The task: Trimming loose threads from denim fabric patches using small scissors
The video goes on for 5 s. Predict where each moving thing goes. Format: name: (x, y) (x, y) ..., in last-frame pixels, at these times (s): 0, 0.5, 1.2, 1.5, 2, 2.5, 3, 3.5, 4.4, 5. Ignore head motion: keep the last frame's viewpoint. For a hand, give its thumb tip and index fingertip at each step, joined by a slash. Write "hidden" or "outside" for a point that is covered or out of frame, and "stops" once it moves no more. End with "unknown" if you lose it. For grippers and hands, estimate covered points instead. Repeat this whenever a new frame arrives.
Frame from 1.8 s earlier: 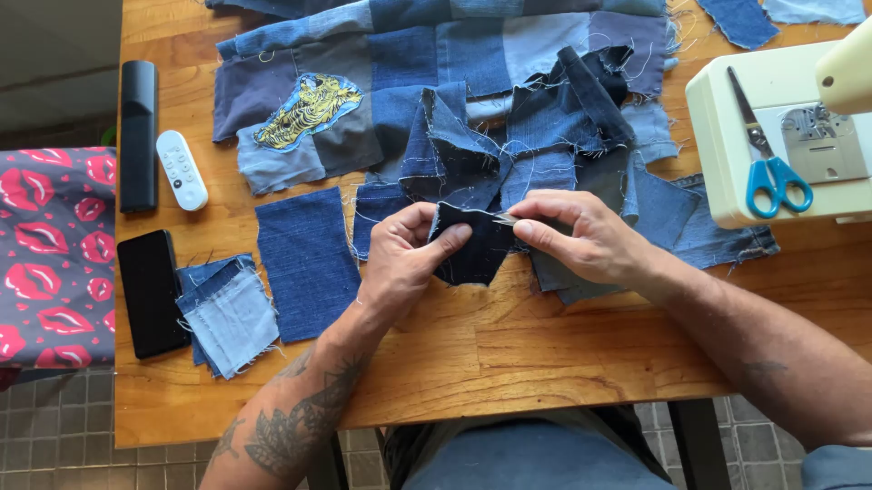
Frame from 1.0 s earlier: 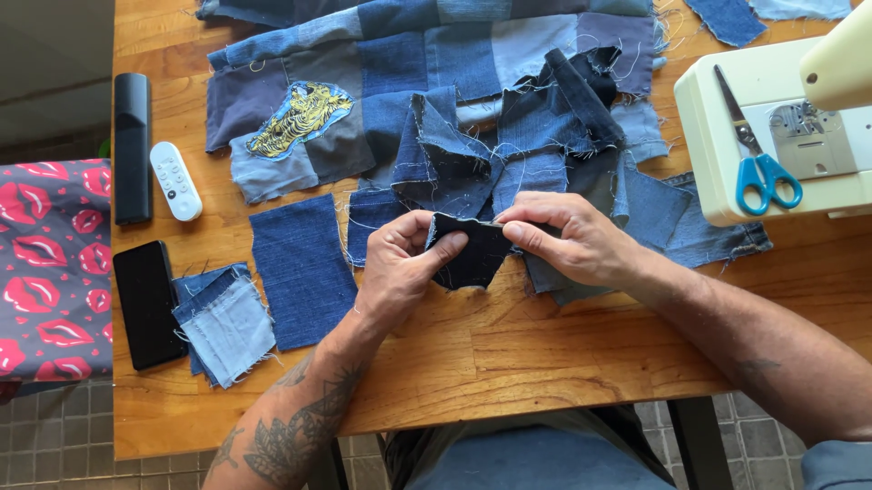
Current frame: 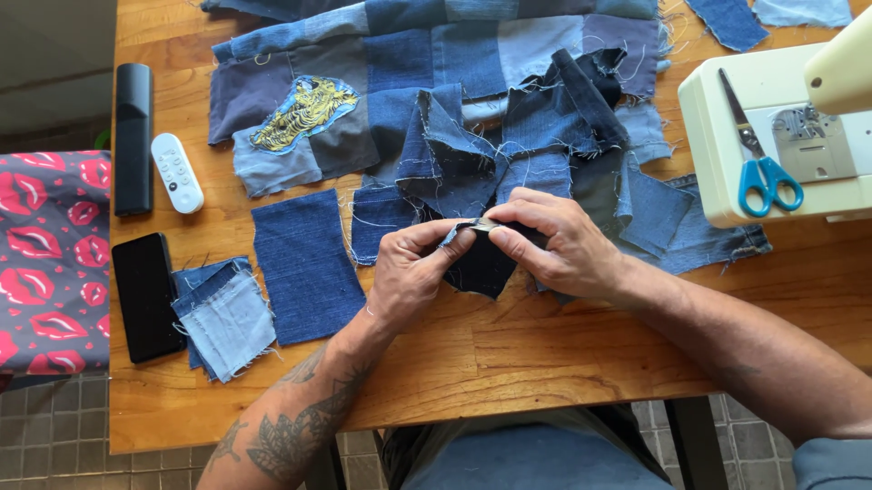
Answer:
small dark denim patch: (480, 260) (483, 264) (486, 275) (486, 276) (468, 214) (476, 228) (465, 201) (460, 203) (471, 219) (443, 220)
small thread snips: (507, 227) (513, 225) (498, 231) (498, 231) (535, 202) (548, 201) (528, 232) (524, 244) (553, 201) (511, 218)
left hand: (472, 230)/(477, 223) (474, 234)/(481, 227) (470, 240)/(491, 240) (471, 240)/(491, 240) (448, 226)/(428, 164) (484, 268)/(496, 233) (487, 257)/(483, 203) (484, 252)/(470, 205) (487, 266)/(469, 191) (460, 226)/(442, 211)
right hand: (494, 231)/(481, 221) (495, 215)/(480, 212) (485, 233)/(472, 217) (486, 231)/(473, 218) (497, 220)/(510, 219) (507, 204)/(509, 192) (495, 221)/(493, 216) (484, 236)/(483, 209) (515, 191)/(512, 182) (518, 218)/(498, 218)

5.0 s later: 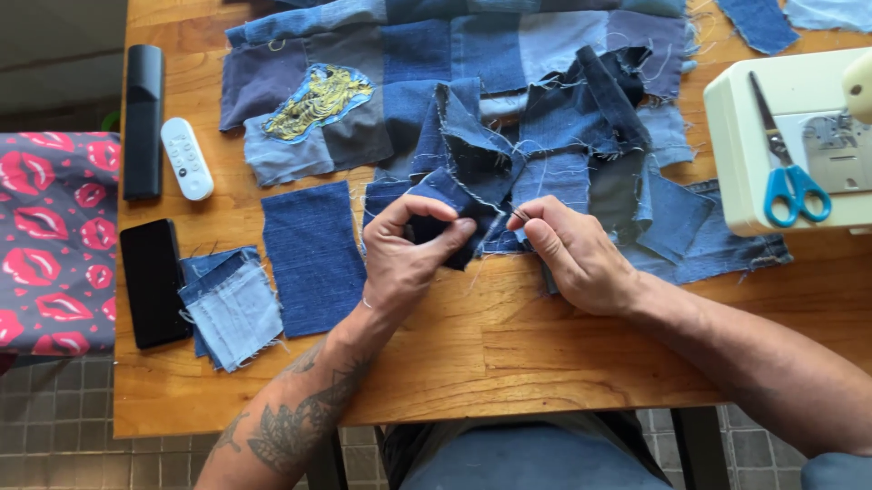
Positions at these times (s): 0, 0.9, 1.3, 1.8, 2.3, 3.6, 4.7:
small dark denim patch: (456, 218) (454, 221) (462, 227) (466, 230) (450, 192) (479, 259) (487, 262)
small thread snips: (526, 218) (523, 224) (517, 219) (518, 220) (524, 205) (533, 223) (521, 236)
left hand: (474, 224)/(457, 208) (483, 233)/(457, 185) (494, 244)/(473, 197) (495, 248)/(475, 200) (453, 211)/(423, 158) (491, 236)/(490, 227) (495, 246)/(491, 208)
right hand: (534, 218)/(512, 217) (513, 229)/(516, 227) (510, 222)/(513, 223) (514, 221)/(514, 230) (521, 211)/(521, 215) (523, 231)/(515, 220) (511, 237)/(509, 240)

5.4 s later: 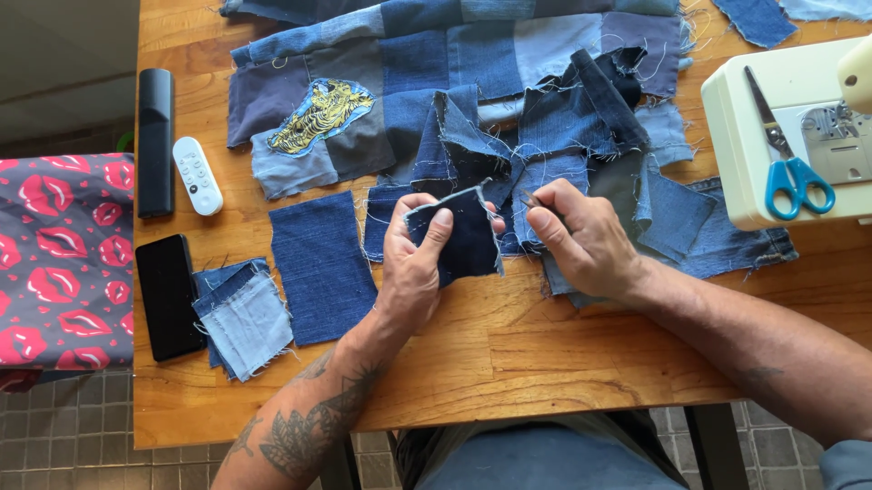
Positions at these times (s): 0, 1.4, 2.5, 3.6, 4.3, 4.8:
small dark denim patch: (461, 238) (495, 274) (476, 264) (488, 272) (482, 252) (488, 265)
small thread snips: (540, 206) (581, 184) (517, 232) (511, 238) (543, 218) (551, 220)
left hand: (454, 209)/(449, 199) (493, 247)/(494, 240) (478, 227)/(472, 213) (496, 241)/(491, 228) (466, 219)/(450, 212) (483, 232)/(473, 217)
right hand: (539, 207)/(531, 216) (535, 188)/(532, 191) (520, 242)/(517, 238) (509, 241)/(512, 248) (516, 213)/(519, 234) (515, 224)/(509, 204)

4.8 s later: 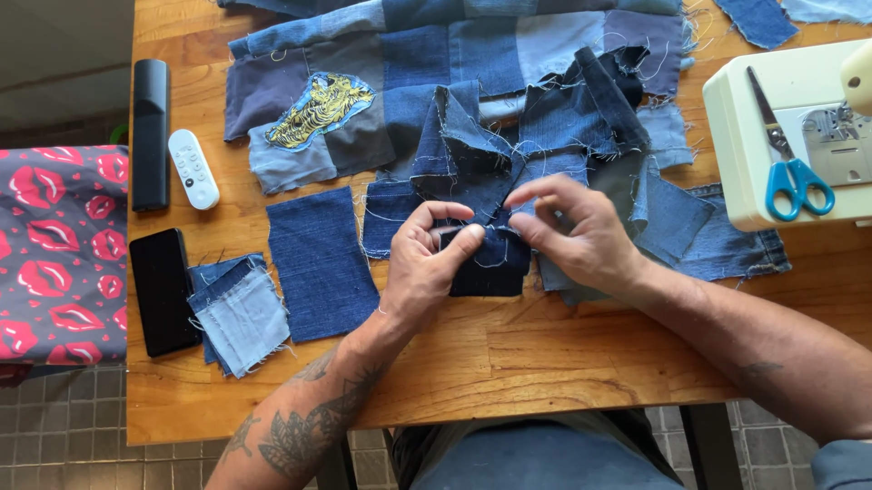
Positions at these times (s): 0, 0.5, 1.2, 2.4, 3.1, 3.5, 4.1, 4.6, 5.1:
small thread snips: (552, 218) (526, 248) (523, 244) (535, 244) (542, 236) (531, 252) (529, 253) (543, 238) (537, 250)
left hand: (483, 229)/(473, 214) (463, 232)/(463, 185) (466, 235)/(457, 178) (468, 233)/(458, 180) (463, 228)/(460, 191) (496, 249)/(477, 203) (491, 250)/(475, 204) (491, 247)/(473, 203) (489, 246)/(474, 231)
right hand: (516, 221)/(510, 202) (500, 238)/(488, 228) (501, 249)/(500, 226) (508, 234)/(501, 230) (512, 222)/(506, 216) (512, 258)/(509, 238) (511, 262)/(508, 242) (514, 243)/(513, 232) (515, 254)/(512, 246)

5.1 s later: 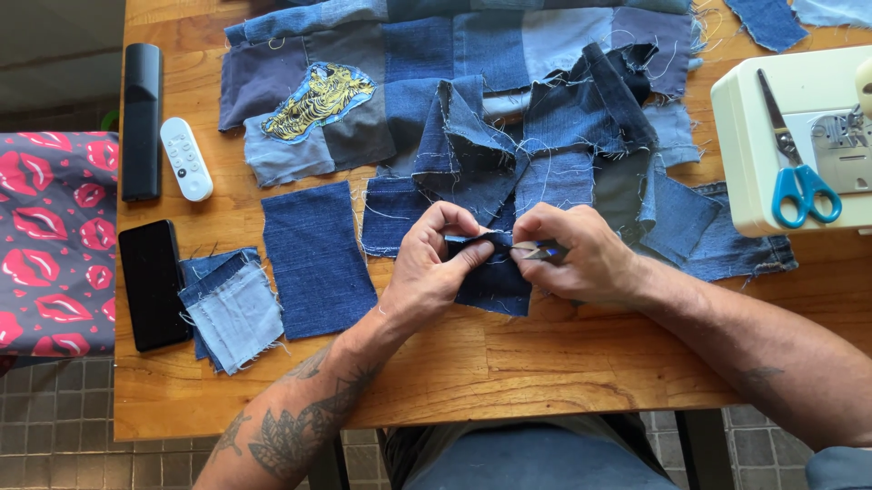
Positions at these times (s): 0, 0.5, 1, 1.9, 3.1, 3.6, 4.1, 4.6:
small dark denim patch: (490, 278) (487, 276) (491, 275) (483, 254) (485, 263) (487, 275) (486, 264) (492, 282)
small thread snips: (538, 250) (540, 248) (538, 250) (518, 218) (547, 233) (542, 246) (552, 226) (551, 240)
left hand: (489, 245)/(475, 230) (495, 250)/(479, 223) (496, 250)/(482, 219) (474, 225)/(463, 199) (478, 234)/(473, 212) (490, 239)/(472, 219) (473, 229)/(458, 226) (493, 246)/(481, 222)
right hand: (516, 254)/(513, 246) (506, 248)/(498, 232) (512, 253)/(508, 232) (516, 233)/(523, 204) (508, 234)/(510, 216) (511, 238)/(508, 232) (519, 219)/(520, 211) (507, 240)/(506, 236)

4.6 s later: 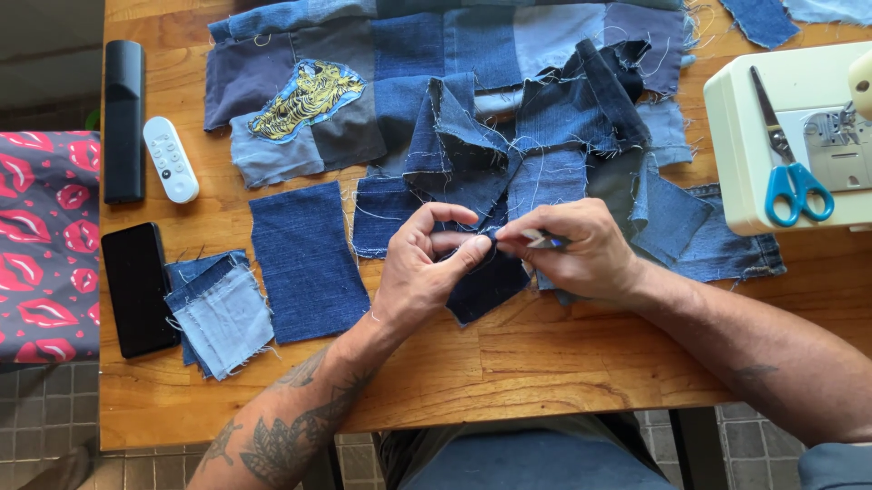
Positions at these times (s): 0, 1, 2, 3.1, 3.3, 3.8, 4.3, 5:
small dark denim patch: (485, 282) (484, 283) (481, 277) (476, 275) (477, 274) (482, 259) (368, 267) (197, 314)
small thread snips: (544, 240) (539, 244) (554, 234) (548, 241) (559, 227) (575, 199) hidden hidden
left hand: (485, 245)/(474, 221) (484, 245)/(478, 219) (485, 239)/(480, 217) (481, 231)/(474, 208) (481, 231)/(474, 208) (458, 226)/(480, 218) (353, 260)/(333, 226) (303, 318)/(256, 273)
right hand: (499, 239)/(498, 235) (502, 234)/(496, 228) (524, 228)/(519, 222) (513, 231)/(509, 229) (526, 213)/(521, 214) (539, 192)/(550, 224) (520, 236)/(562, 240) (512, 232)/(548, 246)

